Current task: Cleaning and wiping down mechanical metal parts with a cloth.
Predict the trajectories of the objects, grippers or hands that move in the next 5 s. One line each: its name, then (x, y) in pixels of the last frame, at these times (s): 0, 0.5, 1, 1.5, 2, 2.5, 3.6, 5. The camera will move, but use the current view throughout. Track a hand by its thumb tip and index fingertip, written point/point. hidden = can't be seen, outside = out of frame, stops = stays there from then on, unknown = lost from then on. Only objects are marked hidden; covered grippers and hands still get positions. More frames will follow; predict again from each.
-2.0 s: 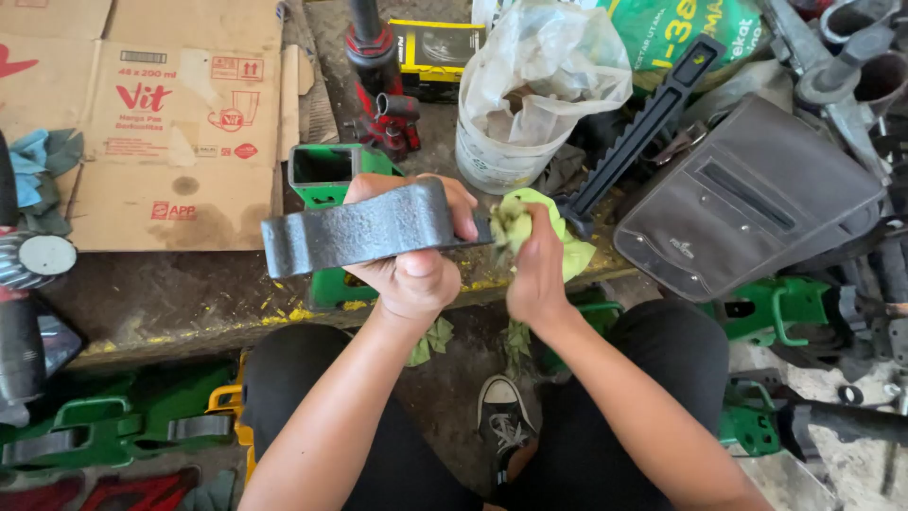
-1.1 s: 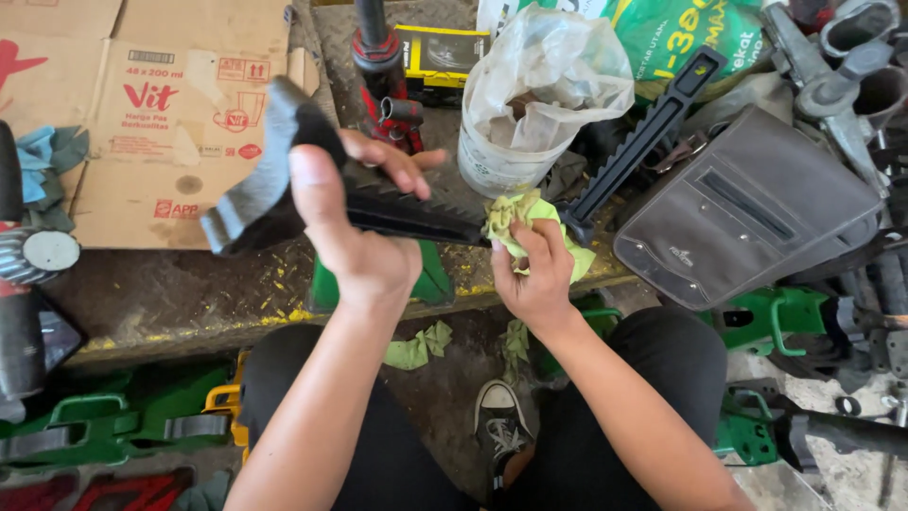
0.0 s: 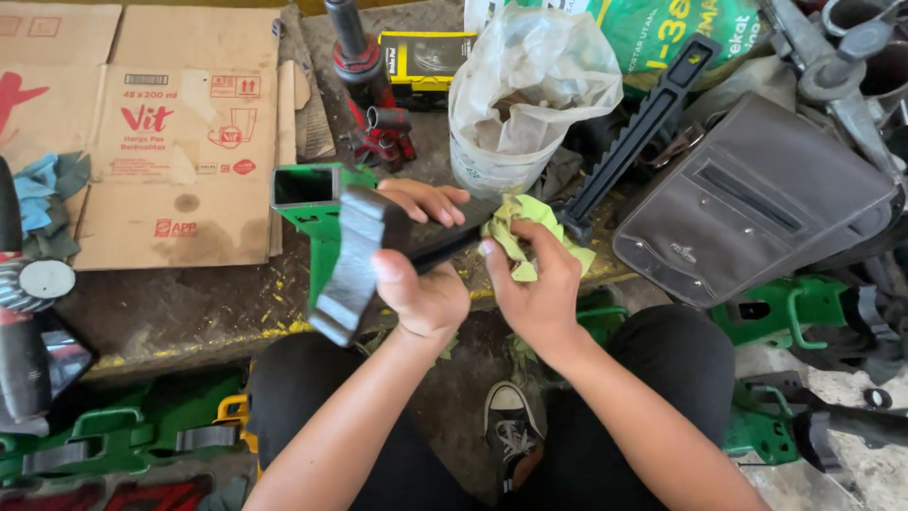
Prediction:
dark toothed jack stand post: (409, 248) (417, 230) (416, 227) (453, 247) (443, 237) (484, 218) (458, 193) (470, 165)
crumpled, stained yellow-green rag: (512, 229) (504, 218) (490, 222) (498, 234) (488, 246) (520, 216) (497, 228) (518, 134)
left hand: (383, 262)/(419, 216) (436, 216)/(446, 201) (443, 218)/(442, 201) (493, 287)/(482, 211) (488, 300)/(468, 199) (516, 212)/(491, 190) (496, 167)/(463, 176) (499, 175)/(490, 152)
right hand: (489, 242)/(509, 226) (498, 230)/(500, 212) (487, 243)/(481, 226) (491, 235)/(494, 220) (488, 259)/(482, 222) (515, 247)/(525, 216) (484, 233)/(494, 209) (549, 96)/(543, 137)

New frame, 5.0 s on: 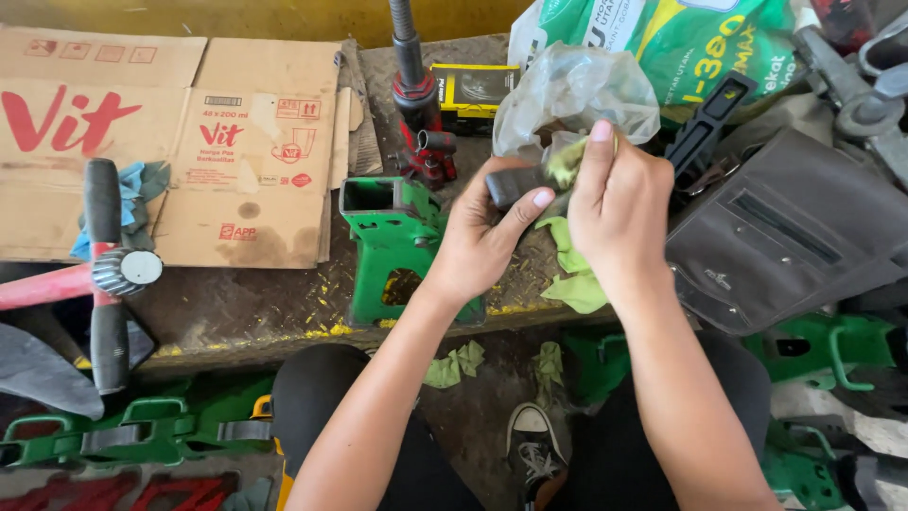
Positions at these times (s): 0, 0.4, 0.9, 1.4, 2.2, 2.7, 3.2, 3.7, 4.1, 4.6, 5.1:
dark toothed jack stand post: (519, 186) (536, 177) (547, 178) (537, 214) (532, 240) (546, 246) (560, 220) (563, 205) (555, 216) (548, 212) (552, 191)
crumpled, stained yellow-green rag: (566, 160) (609, 178) (677, 180) (576, 215) (528, 207) (490, 184) (550, 193) (515, 193) (501, 197) (492, 214) (522, 221)
left hand: (546, 196)/(539, 175) (551, 199)/(539, 174) (560, 201)/(540, 168) (561, 233)/(549, 172) (519, 188)/(513, 194) (474, 177)/(477, 176) (534, 205)/(522, 197) (545, 186)/(510, 196) (559, 193)/(542, 190) (547, 190)/(536, 218) (493, 201)/(532, 213)
right hand: (599, 127)/(588, 164) (559, 177)/(571, 234) (666, 164)/(638, 169) (574, 196)/(584, 167) (543, 238)/(540, 168) (528, 265)/(517, 219) (543, 243)/(529, 215) (537, 226)/(539, 194) (532, 235)/(535, 205) (539, 245)/(537, 216) (545, 238)/(547, 216)

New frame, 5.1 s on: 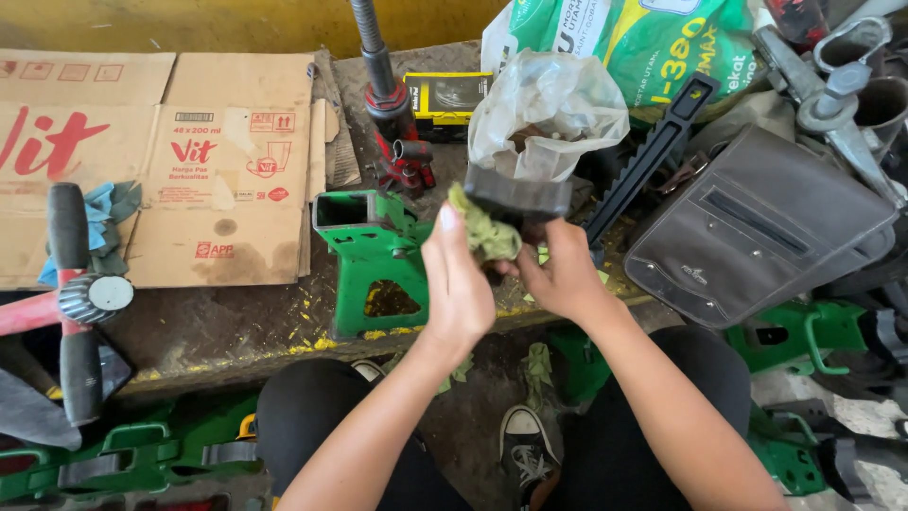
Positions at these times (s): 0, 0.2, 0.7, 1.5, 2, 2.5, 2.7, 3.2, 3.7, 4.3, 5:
dark toothed jack stand post: (518, 197) (525, 180) (536, 177) (554, 179) (589, 208) (646, 225) (645, 232) (656, 239) (631, 240) (589, 238) (555, 238)
crumpled, stained yellow-green rag: (485, 229) (502, 215) (508, 223) (500, 240) (518, 262) (537, 269) (529, 304) (505, 286) (530, 232) (523, 269) (518, 236)
left hand: (456, 211)/(495, 220) (522, 247)/(519, 210) (515, 236)/(517, 208) (507, 257)/(502, 248) (508, 289)/(502, 273) (535, 274)/(535, 271) (524, 276)/(526, 317) (510, 273)/(512, 304) (525, 235)/(523, 224) (546, 260)/(559, 237) (522, 231)/(527, 206)
right hand: (515, 244)/(515, 222) (522, 241)/(525, 201) (518, 238)/(526, 193) (570, 199)/(544, 174) (642, 187)/(599, 180) (708, 180)/(662, 194) (769, 199)/(669, 194) (784, 245)/(683, 209) (701, 250)/(618, 224) (604, 275)/(554, 201) (569, 243)/(517, 219)

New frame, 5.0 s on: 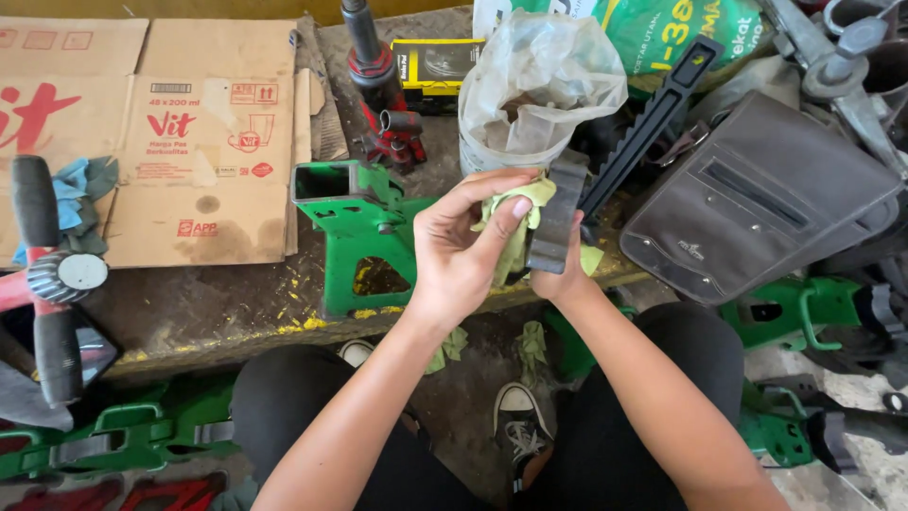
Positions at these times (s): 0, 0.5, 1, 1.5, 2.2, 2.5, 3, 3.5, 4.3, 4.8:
dark toothed jack stand post: (556, 216) (576, 222) (582, 220) (596, 206) (615, 198) (611, 198) (597, 195) (590, 207) (595, 203) (610, 199)
crumpled, stained yellow-green rag: (518, 213) (534, 233) (529, 252) (532, 245) (527, 259) (530, 207) (554, 191) (551, 192) (516, 244) (510, 267)
left hand: (523, 207)/(528, 181) (547, 232)/(540, 218) (545, 244)/(541, 229) (530, 249)/(528, 235) (506, 271)/(508, 261) (532, 226)/(517, 208) (554, 214)/(551, 178) (545, 228)/(559, 196) (517, 275)/(525, 257) (508, 294)/(513, 275)
right hand: (571, 221)/(517, 197) (571, 219)/(526, 196) (607, 206)/(514, 212) (660, 202)/(577, 164) (715, 211)/(607, 170) (702, 213)/(598, 171) (657, 230)/(564, 181) (634, 268)/(557, 167) (690, 222)/(581, 166) (724, 207)/(618, 179)

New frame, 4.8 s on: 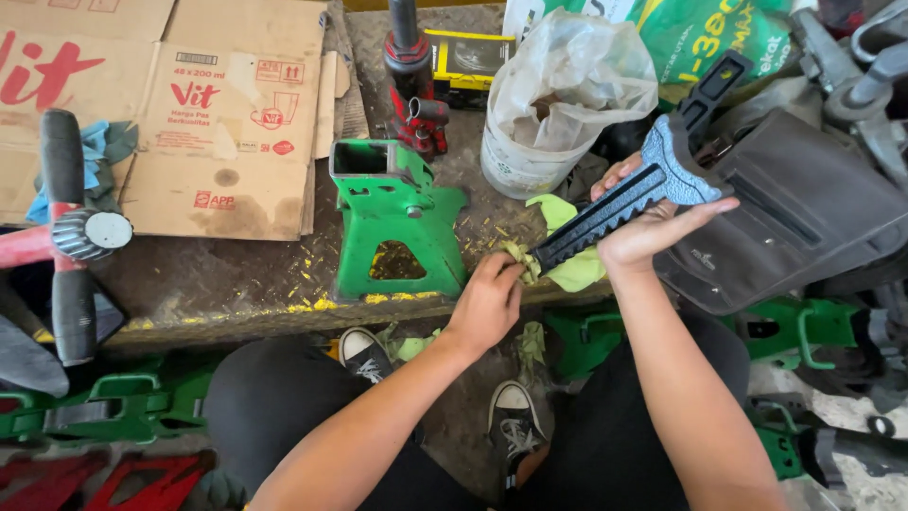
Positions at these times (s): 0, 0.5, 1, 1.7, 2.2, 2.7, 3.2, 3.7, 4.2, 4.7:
dark toothed jack stand post: (627, 197) (626, 199) (625, 196) (632, 194) (624, 193) (616, 192) (615, 194) (580, 190) (521, 180) (525, 201)
crumpled, stained yellow-green rag: (521, 260) (524, 265) (518, 261) (529, 255) (561, 197) (579, 208) (540, 247) (529, 177) (559, 136) (542, 148)
left hand: (516, 287)/(523, 268) (536, 271)/(528, 250) (521, 282)/(521, 267) (534, 249)/(537, 241) (556, 206)/(549, 178) (571, 233)/(573, 216) (530, 271)/(535, 256) (512, 169)/(516, 158) (550, 201)/(541, 160) (543, 228)/(538, 169)
right hand: (740, 211)/(636, 178) (734, 209)/(629, 177) (731, 209)/(626, 179) (735, 215)/(631, 181) (719, 217)/(621, 176) (681, 235)/(604, 178) (708, 219)/(609, 182) (604, 230)/(568, 165) (547, 200)/(556, 174) (550, 215)/(560, 183)

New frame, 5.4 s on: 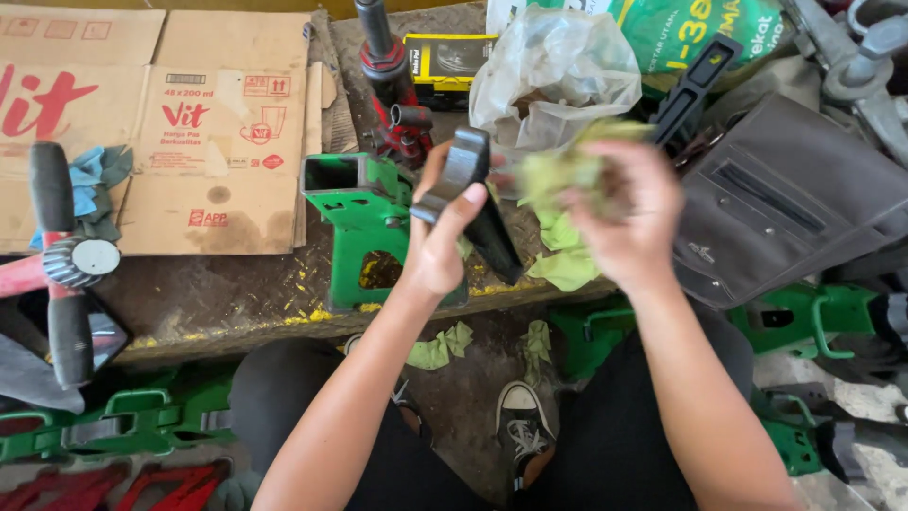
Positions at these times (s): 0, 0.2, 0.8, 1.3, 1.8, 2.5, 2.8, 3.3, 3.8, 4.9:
dark toothed jack stand post: (471, 199) (471, 199) (484, 210) (479, 209) (454, 198) (466, 205) (461, 201) (462, 210) (448, 213) (446, 220)
crumpled, stained yellow-green rag: (570, 173) (513, 214) (548, 198) (519, 219) (495, 229) (512, 218) (501, 227) (499, 230) (506, 252) (519, 270)
left hand: (477, 192)/(478, 145) (480, 212)/(485, 139) (511, 235)/(503, 160) (504, 224)/(496, 175) (465, 220)/(463, 166) (483, 233)/(469, 159) (473, 231)/(469, 168) (478, 239)/(467, 171) (448, 232)/(454, 175) (453, 244)/(452, 188)
right hand: (566, 192)/(587, 148) (512, 218)/(499, 194) (557, 171)/(546, 159) (508, 219)/(497, 193) (509, 258)/(486, 219) (510, 242)/(504, 221) (509, 235)/(502, 218) (508, 238)/(491, 222) (515, 268)/(505, 253) (517, 270)/(519, 258)

